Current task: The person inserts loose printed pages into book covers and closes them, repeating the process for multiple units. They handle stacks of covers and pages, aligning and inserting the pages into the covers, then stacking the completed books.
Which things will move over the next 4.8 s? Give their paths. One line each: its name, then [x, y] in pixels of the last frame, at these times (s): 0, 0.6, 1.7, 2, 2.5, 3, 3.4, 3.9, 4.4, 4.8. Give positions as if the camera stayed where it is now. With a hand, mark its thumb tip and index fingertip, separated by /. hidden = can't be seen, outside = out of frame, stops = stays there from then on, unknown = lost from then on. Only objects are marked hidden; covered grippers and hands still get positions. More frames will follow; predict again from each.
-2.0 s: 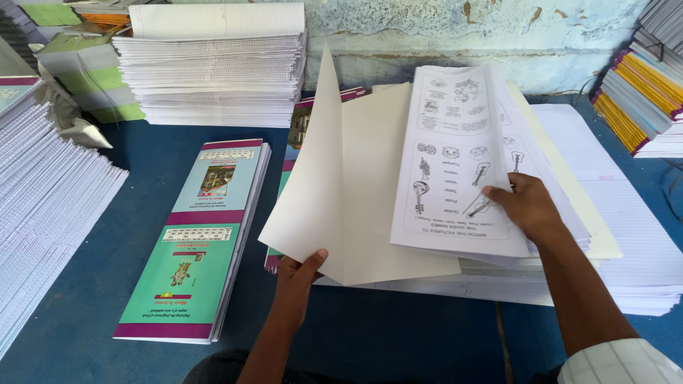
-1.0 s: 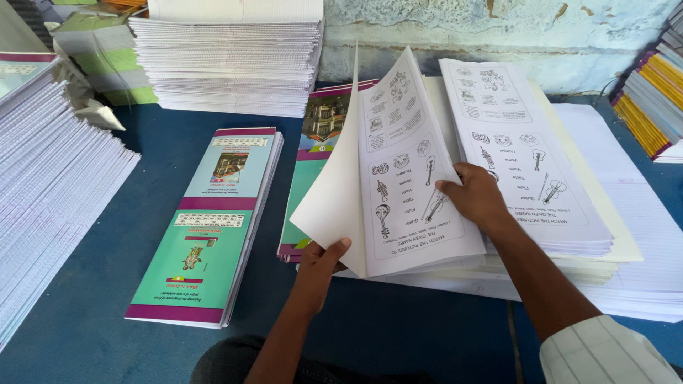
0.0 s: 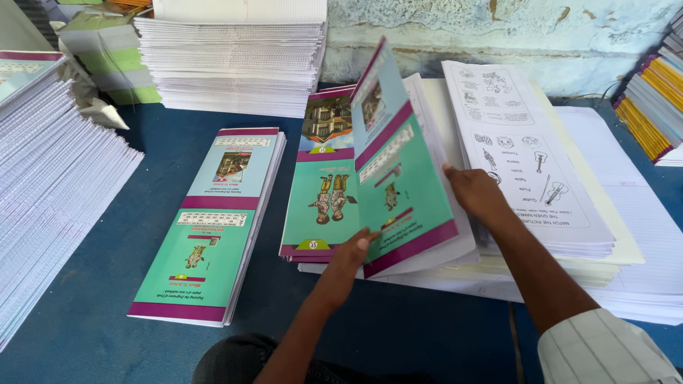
teal and purple book cover: [397, 171] [404, 170] [412, 161] [392, 146] [416, 184] [433, 177] [431, 178] [432, 177] [435, 181] [438, 180]
left hand: [361, 240]/[377, 235] [375, 247]/[382, 243] [362, 204]/[360, 194] [355, 179]/[352, 172] [373, 221]/[372, 200] [376, 246]/[377, 234] [377, 248]/[376, 233] [379, 247]/[379, 231] [384, 245]/[380, 227] [390, 244]/[387, 230]
right hand: [446, 165]/[458, 200] [435, 183]/[449, 173] [459, 202]/[450, 182] [445, 215]/[436, 200] [454, 213]/[454, 187] [468, 211]/[470, 184] [467, 212]/[469, 184] [469, 207]/[472, 186] [475, 207]/[481, 174] [483, 203]/[483, 172]

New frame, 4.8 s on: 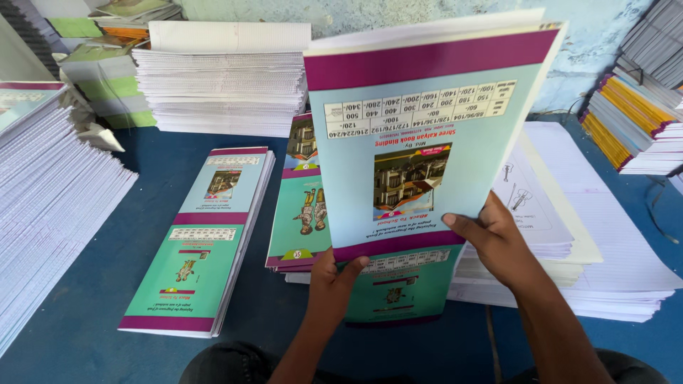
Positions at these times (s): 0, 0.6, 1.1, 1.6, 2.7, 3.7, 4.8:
teal and purple book cover: [408, 197] [407, 198] [404, 195] [399, 191] [316, 177] [179, 197] [196, 229]
left hand: [366, 258]/[364, 245] [365, 255]/[361, 248] [361, 255]/[358, 246] [353, 268]/[349, 251] [275, 208]/[270, 178] [141, 228]/[134, 204] [163, 256]/[154, 239]
right hand: [448, 217]/[448, 189] [446, 220]/[444, 197] [443, 241]/[436, 235] [440, 231]/[440, 225] [358, 192]/[355, 173] [212, 231]/[219, 202] [223, 256]/[231, 244]

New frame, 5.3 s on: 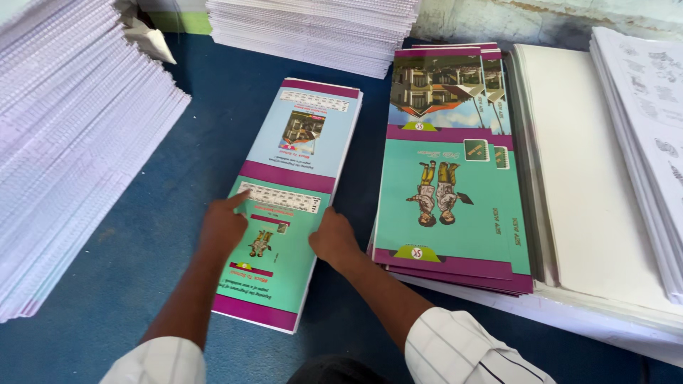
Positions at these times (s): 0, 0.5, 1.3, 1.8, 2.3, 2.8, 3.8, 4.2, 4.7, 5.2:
teal and purple book cover: [441, 158] [441, 158] [451, 163] [453, 169] [461, 170] [471, 170] [492, 158] [517, 167] [527, 168] [527, 174]
left hand: [243, 216]/[247, 191] [247, 214]/[251, 191] [391, 224]/[375, 208] [388, 234]/[373, 213] [387, 221]/[391, 209] [391, 221]/[384, 200] [478, 251]/[465, 242] [463, 248]/[464, 250] [467, 249]/[468, 251] [474, 255]/[476, 265]
right hand: [318, 233]/[323, 219] [314, 214]/[327, 196] [448, 240]/[460, 217] [450, 249]/[462, 236] [450, 259]/[462, 232] [454, 285]/[474, 236] [558, 236]/[539, 258] [573, 247]/[530, 250] [578, 267]/[514, 280] [568, 272]/[504, 296]

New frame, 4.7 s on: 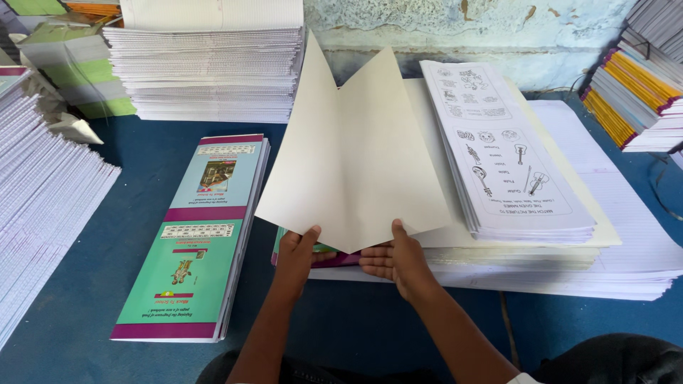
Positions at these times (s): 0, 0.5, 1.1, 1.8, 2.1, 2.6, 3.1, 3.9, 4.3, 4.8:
bundle of printed pages: [496, 147] [496, 147] [496, 147] [496, 147] [496, 147] [496, 147] [493, 145] [466, 153] [463, 154] [457, 156]
left hand: [317, 226]/[326, 229] [330, 230]/[339, 239] [333, 230]/[344, 239] [320, 227]/[328, 223] [329, 232]/[340, 233] [336, 233]/[347, 237] stops
right hand: [398, 221]/[370, 244] [392, 226]/[362, 257] [374, 221]/[373, 212] [390, 232]/[397, 209] [390, 233]/[397, 209] [453, 203]/[466, 184] [478, 198]/[480, 192] [435, 211]/[445, 215] [472, 199]/[506, 200] [474, 196]/[519, 193]

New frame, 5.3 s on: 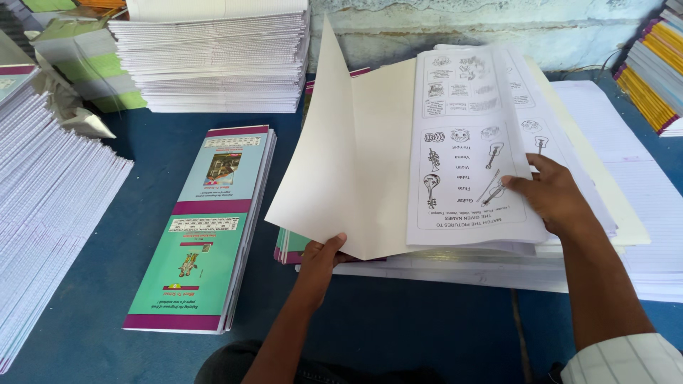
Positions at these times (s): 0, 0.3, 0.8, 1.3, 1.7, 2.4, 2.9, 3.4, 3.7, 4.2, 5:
teal and purple book cover: [355, 165] [351, 166] [333, 169] [326, 177] [327, 176] [370, 154] [388, 152] [391, 154] [391, 162] [397, 181] [354, 160]
bundle of printed pages: [467, 147] [450, 144] [418, 147] [396, 152] [394, 152] [421, 161] hidden hidden hidden hidden hidden
left hand: [342, 234]/[353, 239] [343, 234]/[353, 238] [344, 234]/[353, 237] [347, 231]/[356, 231] [347, 231]/[357, 229] [376, 259]/[364, 222] [351, 260]/[370, 230] [353, 256]/[369, 234] [354, 246]/[354, 221] [348, 211]/[355, 209] [332, 195]/[328, 179]
right hand: [503, 181]/[518, 162] [485, 179]/[493, 155] [455, 168]/[456, 146] [432, 168]/[433, 148] [430, 171]/[438, 146] [431, 163]/[435, 165] [433, 140]/[439, 176] [418, 164]/[419, 163] [412, 169]/[410, 155] [423, 198]/[415, 180] [440, 227]/[434, 210]

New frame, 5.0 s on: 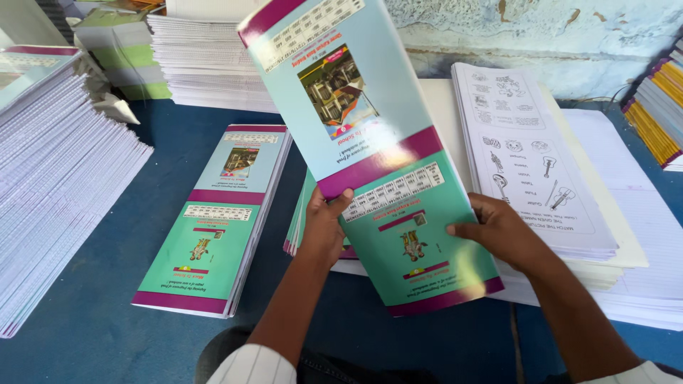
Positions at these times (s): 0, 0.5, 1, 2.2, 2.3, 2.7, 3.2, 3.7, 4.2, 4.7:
teal and purple book cover: [374, 160] [422, 176] [430, 180] [423, 176] [423, 180] [426, 181] [424, 180] [416, 170] [392, 151] [326, 133]
left hand: [350, 190]/[347, 175] [379, 222]/[376, 198] [377, 229]/[375, 207] [375, 243]/[370, 223] [376, 245]/[368, 225] [377, 253]/[373, 240] [371, 260]/[367, 241] [370, 251]/[364, 234] [346, 217]/[336, 197] [280, 176]/[266, 153]
right hand: [447, 230]/[443, 214] [459, 205]/[459, 187] [470, 202]/[474, 180] [466, 206]/[466, 191] [464, 215]/[468, 196] [456, 226]/[455, 210] [456, 241]/[449, 225] [453, 236]/[448, 224] [432, 210]/[432, 190] [361, 183]/[361, 163]

